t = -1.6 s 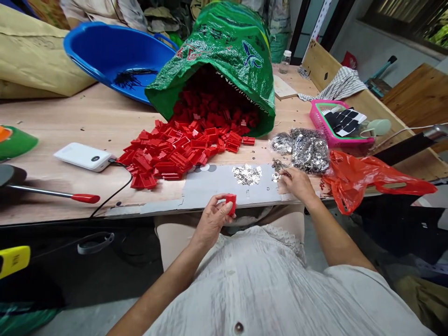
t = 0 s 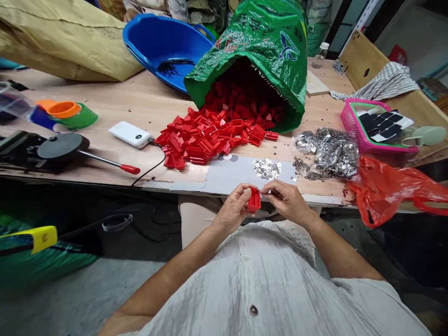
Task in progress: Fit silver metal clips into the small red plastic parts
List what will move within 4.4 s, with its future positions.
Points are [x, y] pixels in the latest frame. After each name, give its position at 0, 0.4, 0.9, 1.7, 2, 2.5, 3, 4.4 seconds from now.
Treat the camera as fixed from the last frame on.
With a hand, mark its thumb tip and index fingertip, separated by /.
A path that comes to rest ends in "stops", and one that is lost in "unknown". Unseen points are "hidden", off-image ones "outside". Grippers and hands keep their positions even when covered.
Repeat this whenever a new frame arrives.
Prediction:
small red plastic part: [254, 200] [255, 203] [253, 203] [251, 207] [250, 212] [249, 208] [251, 209] [255, 202]
small yellow-handled screwdriver: [267, 194] hidden hidden hidden hidden hidden [276, 189] hidden
left hand: [252, 189]/[256, 189] [256, 190]/[257, 198] [255, 191]/[255, 198] [254, 196]/[259, 199] [260, 198]/[260, 202] [260, 199]/[260, 204] [259, 196]/[261, 200] [261, 211]/[259, 195]
right hand: [266, 194]/[262, 195] [266, 197]/[258, 199] [263, 198]/[255, 200] [265, 198]/[263, 199] [265, 200]/[267, 198] [266, 201]/[265, 200] [268, 195]/[270, 200] [266, 198]/[268, 203]

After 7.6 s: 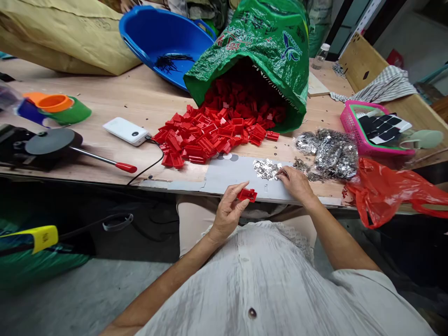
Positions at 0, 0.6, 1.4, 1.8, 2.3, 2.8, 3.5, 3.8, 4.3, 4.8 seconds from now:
small red plastic part: [247, 195] [246, 195] [252, 191] [254, 193] [254, 193] [245, 188] stops
small yellow-handled screwdriver: hidden hidden [277, 186] [275, 188] [273, 189] [262, 188] [259, 192] [255, 190] stops
small silver metal clip: hidden [274, 175] [266, 192] [261, 193] hidden hidden hidden hidden hidden hidden
left hand: [247, 200]/[249, 183] [250, 202]/[249, 185] [257, 199]/[253, 181] [259, 201]/[255, 183] [260, 201]/[251, 188] [251, 194]/[248, 183] stops
right hand: [280, 176]/[278, 176] [276, 175]/[276, 176] [265, 194]/[268, 190] [261, 194]/[266, 193] [260, 196]/[264, 193] [262, 191]/[255, 186] [260, 193]/[255, 192] stops

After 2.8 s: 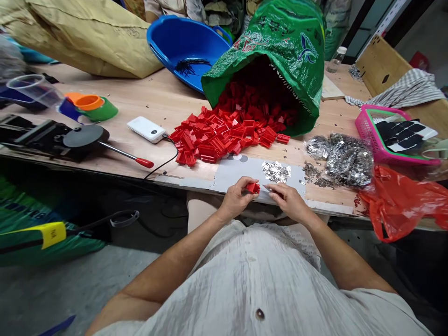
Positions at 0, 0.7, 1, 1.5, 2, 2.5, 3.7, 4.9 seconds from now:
small red plastic part: [253, 189] [254, 188] [255, 187] [254, 187] [254, 186] [251, 193] [258, 211] hidden
small yellow-handled screwdriver: [270, 189] [267, 193] [263, 192] [262, 193] [261, 193] hidden hidden hidden
small silver metal clip: hidden hidden hidden hidden hidden hidden [305, 181] [294, 186]
left hand: [258, 195]/[256, 184] [259, 195]/[262, 185] [258, 194]/[260, 186] [258, 194]/[259, 185] [259, 194]/[259, 186] [255, 191]/[252, 190] [259, 206]/[258, 205] [248, 146]/[251, 139]
right hand: [270, 193]/[263, 187] [268, 195]/[263, 193] [266, 195]/[262, 195] [266, 195]/[262, 195] [265, 195]/[260, 194] [269, 200]/[260, 186] [306, 184]/[302, 180] [297, 185]/[295, 185]

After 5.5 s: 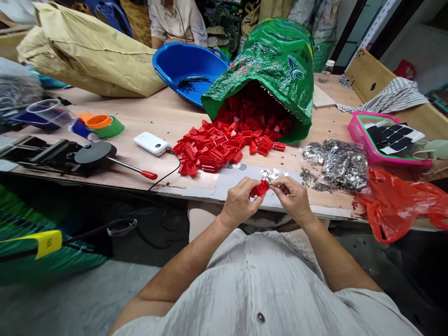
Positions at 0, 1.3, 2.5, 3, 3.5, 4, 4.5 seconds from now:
small red plastic part: [260, 189] [263, 198] [265, 211] [260, 213] [244, 198] [244, 193] [251, 193]
small yellow-handled screwdriver: hidden [288, 191] [278, 203] [275, 206] hidden hidden hidden
small silver metal clip: hidden hidden hidden hidden hidden [265, 179] [258, 191]
left hand: [262, 192]/[263, 186] [266, 203]/[266, 195] [267, 216]/[270, 208] [261, 219]/[263, 210] [246, 201]/[245, 188] [244, 195]/[243, 182] [251, 194]/[250, 180]
right hand: [273, 187]/[272, 187] [277, 194]/[272, 192] [268, 210]/[269, 205] [267, 216]/[266, 208] [268, 181]/[268, 181] [267, 179]/[267, 178] [261, 192]/[259, 194]

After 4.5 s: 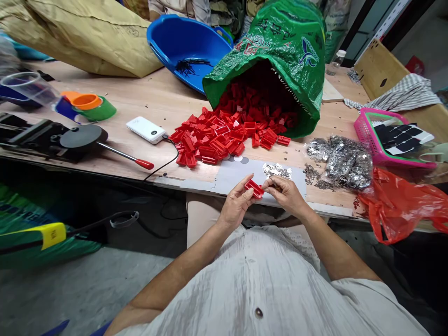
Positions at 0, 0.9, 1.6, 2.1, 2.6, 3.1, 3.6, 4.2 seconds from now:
small red plastic part: [254, 189] [255, 191] [255, 188] [254, 189] [260, 198] [259, 200] [261, 201] [255, 206]
left hand: [254, 189]/[253, 175] [261, 198]/[259, 185] [259, 195]/[262, 184] [258, 195]/[260, 187] [257, 193]/[253, 197] [255, 193]/[257, 197] [257, 195]/[258, 197] [253, 209]/[254, 203]
right hand: [265, 187]/[263, 190] [274, 195]/[265, 186] [267, 197]/[261, 194] [264, 198]/[259, 197] [267, 204]/[260, 192] [267, 204]/[259, 194] [270, 202]/[260, 195] [316, 185]/[312, 181]

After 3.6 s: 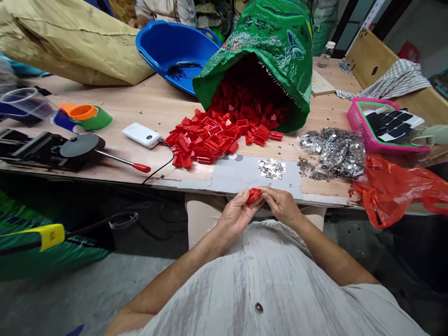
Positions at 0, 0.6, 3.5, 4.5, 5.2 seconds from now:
small red plastic part: hidden hidden [248, 190] [265, 197] [263, 197]
small silver metal clip: hidden hidden hidden [270, 178] [268, 190]
left hand: [250, 190]/[250, 192] [250, 205]/[250, 199] [241, 185]/[249, 185] [263, 190]/[268, 189] [262, 189]/[265, 190]
right hand: [262, 195]/[253, 190] [309, 177]/[306, 174] unknown

